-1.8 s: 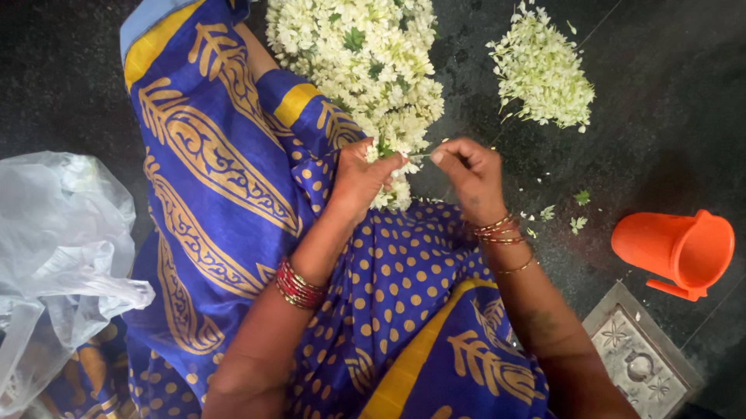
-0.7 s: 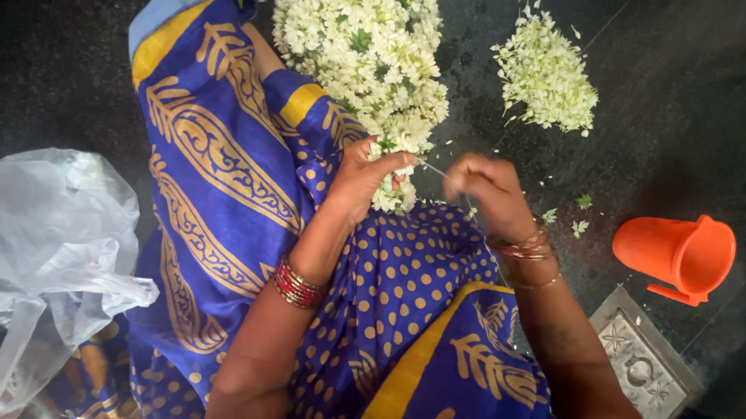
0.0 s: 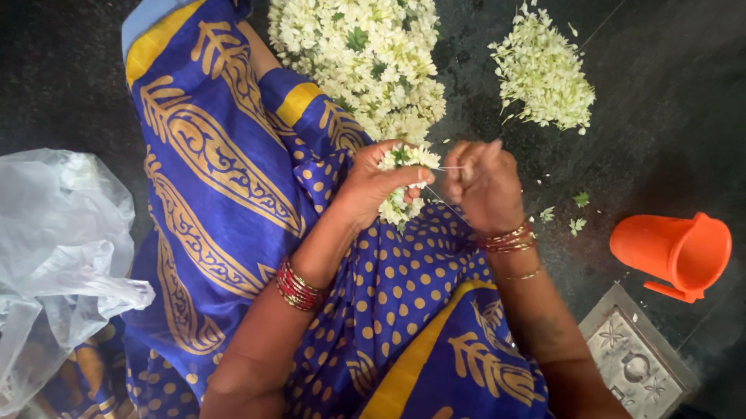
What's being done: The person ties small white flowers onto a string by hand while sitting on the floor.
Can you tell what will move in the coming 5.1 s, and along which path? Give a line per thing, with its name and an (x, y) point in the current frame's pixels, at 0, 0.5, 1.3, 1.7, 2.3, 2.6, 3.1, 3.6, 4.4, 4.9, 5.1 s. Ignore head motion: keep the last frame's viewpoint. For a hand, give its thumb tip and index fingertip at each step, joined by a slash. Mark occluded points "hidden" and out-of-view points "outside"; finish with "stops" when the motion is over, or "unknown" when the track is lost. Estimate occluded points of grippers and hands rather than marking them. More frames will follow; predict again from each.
thin white thread: (445, 169) (427, 190) (441, 181) (456, 183) (429, 188) stops
small bunch of white flower buds: hidden hidden hidden hidden hidden hidden hidden (488, 161) (440, 167) (507, 157) (496, 160)
left hand: (423, 172)/(420, 156) (413, 164)/(417, 157) (414, 171)/(405, 152) (420, 175)/(415, 170) (415, 167)/(410, 162) (412, 165)/(407, 158) (413, 165)/(408, 159) (410, 164)/(405, 159) (408, 164)/(404, 159) (411, 170)/(409, 164) (413, 170)/(410, 164)
right hand: (499, 142)/(468, 177) (488, 125)/(429, 148) (468, 190)/(478, 181) (499, 187)/(498, 180) (522, 149)/(519, 142) (500, 136)/(500, 130) (498, 158)/(496, 152) (491, 171)/(491, 165) (455, 167)/(442, 162) (510, 161)/(511, 162) (504, 163)/(505, 161)

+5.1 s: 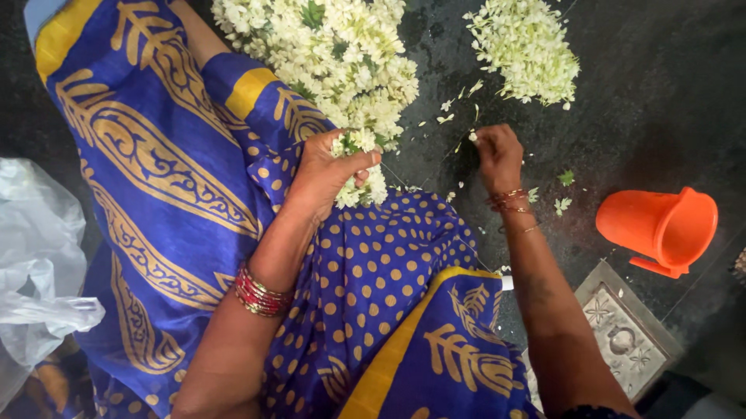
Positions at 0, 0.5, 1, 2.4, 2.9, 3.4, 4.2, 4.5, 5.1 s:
small bunch of white flower buds: (473, 136) (482, 109) (397, 132) hidden hidden hidden hidden hidden hidden
small bunch of white flower buds: hidden hidden hidden hidden hidden (452, 134) (476, 135) (487, 136) (467, 139)
left hand: (378, 156)/(375, 149) (379, 152)/(375, 147) (380, 147)/(378, 143) (362, 141)/(365, 141) stops
right hand: (481, 139)/(483, 137) (483, 115)/(487, 118) (404, 146)/(407, 136) (480, 107)/(480, 108) (487, 120)/(486, 120) (458, 133)/(464, 134) (507, 143)/(505, 137) (494, 152)/(483, 143) (471, 130)/(472, 131)

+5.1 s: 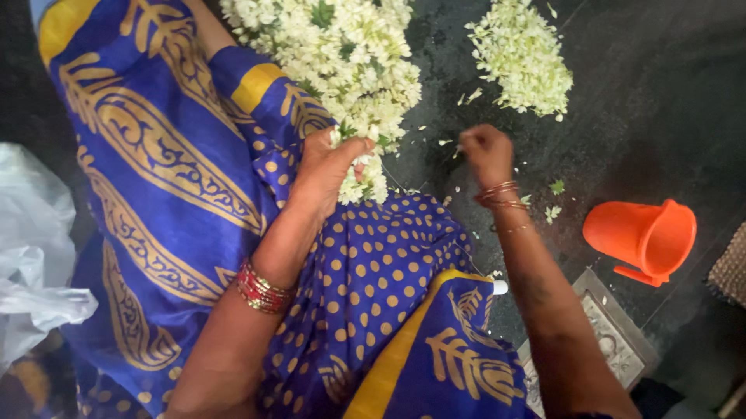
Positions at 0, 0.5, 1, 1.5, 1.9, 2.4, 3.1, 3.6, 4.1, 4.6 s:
thin white thread: (395, 182) (393, 184) hidden hidden hidden (386, 165) (402, 169) (405, 145) (393, 161) (396, 165)
small bunch of white flower buds: (460, 148) (428, 143) (377, 136) (370, 159) (371, 159) hidden hidden hidden hidden hidden
left hand: (367, 141)/(368, 140) (374, 145)/(373, 138) (375, 145)/(376, 142) (372, 143)/(371, 144) (372, 141)/(367, 149) (368, 139)/(368, 139) (381, 148)/(391, 141) (380, 147)/(381, 143) (380, 153)/(385, 146) (385, 154)/(387, 150)
right hand: (465, 140)/(465, 140) (453, 150)/(461, 150) (385, 149)/(385, 145) (385, 169)/(371, 147) (392, 174)/(372, 148) (389, 165)/(384, 163) (403, 137)/(399, 134) (432, 148)/(427, 152) (395, 154)/(399, 140) (461, 127)/(419, 142)

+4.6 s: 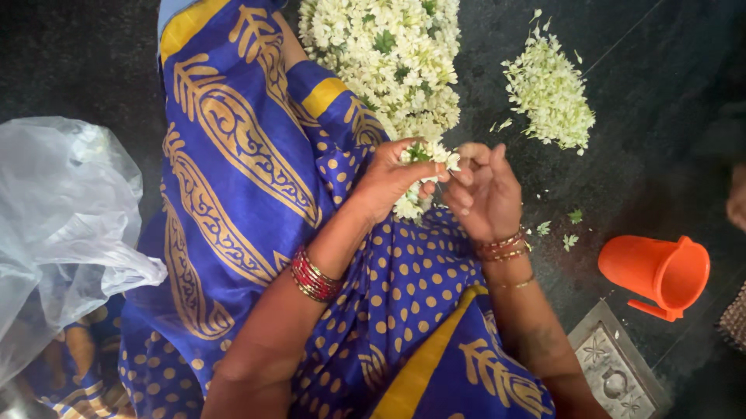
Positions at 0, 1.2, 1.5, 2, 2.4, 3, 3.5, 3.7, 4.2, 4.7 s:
white flower garland: (423, 166) (412, 157) (412, 158) (406, 157) stops
thin white thread: (448, 177) (487, 182) (471, 182) (465, 192) stops
small bunch of white flower buds: hidden hidden hidden (489, 137) (489, 137) (521, 147) (495, 146) (488, 143) (477, 141) (492, 146)
left hand: (439, 166)/(441, 163) (428, 158)/(425, 146) (426, 162)/(424, 153) (418, 156)/(405, 134) (418, 157)/(413, 152) stops
right hand: (510, 147)/(472, 158) (549, 201)/(567, 197) (523, 198)/(519, 192) (499, 138)/(502, 137) (504, 152)/(505, 145) (520, 156)/(520, 151) (502, 154)/(500, 151) (494, 148)/(493, 146) (487, 142)/(482, 139) (493, 153)/(495, 151)

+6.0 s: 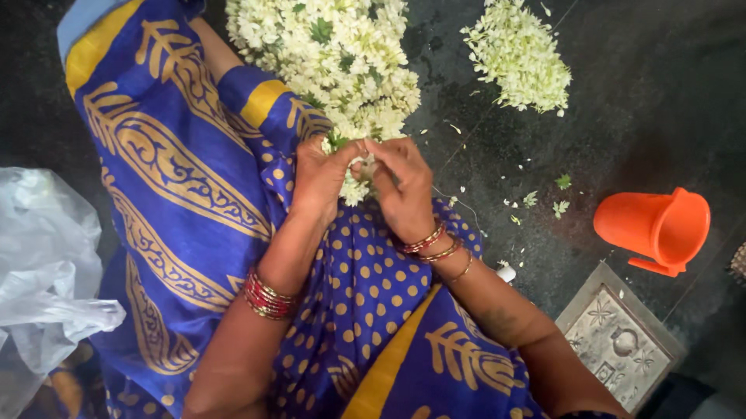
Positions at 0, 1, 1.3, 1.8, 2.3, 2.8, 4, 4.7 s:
thin white thread: (452, 200) (441, 185) (438, 186) (436, 184) (434, 183) (427, 182) (458, 212) (460, 212)
small bunch of white flower buds: hidden (486, 127) (486, 127) (499, 134) (500, 133) (453, 123) (371, 142) (370, 160)
right hand: (380, 163)/(369, 142) (521, 141)/(519, 135) (498, 139)/(489, 135) (499, 138)/(498, 143) (490, 128)/(492, 125) (461, 122)/(462, 120) (381, 154)/(382, 146) (385, 178)/(372, 148)

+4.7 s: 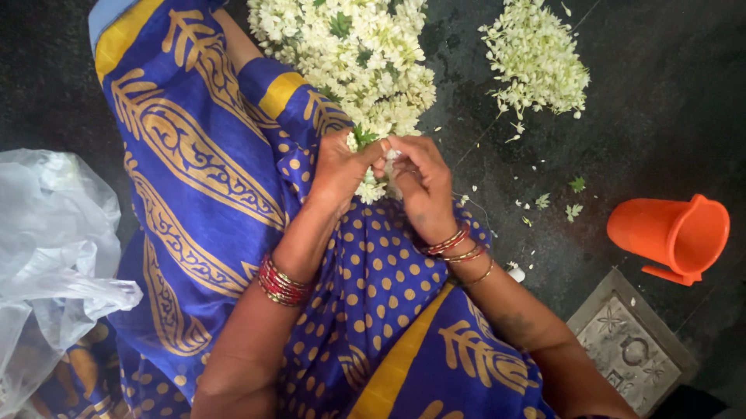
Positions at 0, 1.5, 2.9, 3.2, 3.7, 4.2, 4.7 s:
white flower garland: (371, 152) (375, 144) (380, 158) (377, 156) (382, 173) (406, 193) (428, 195)
thin white thread: (480, 208) (444, 179) (408, 159) (413, 136) (454, 186) (438, 196) (459, 194)
left hand: (387, 143)/(384, 147) (380, 137)/(380, 136) (393, 152)/(399, 143) (393, 151)/(394, 149) (396, 168)/(403, 157) (426, 194)/(425, 181) (444, 194)/(443, 185)
right hand: (406, 172)/(394, 142) (701, 113)/(736, 97) (408, 151)/(407, 153) (422, 139)/(421, 137) (476, 181)/(436, 159) (465, 178)/(448, 198) (492, 169)/(466, 177)

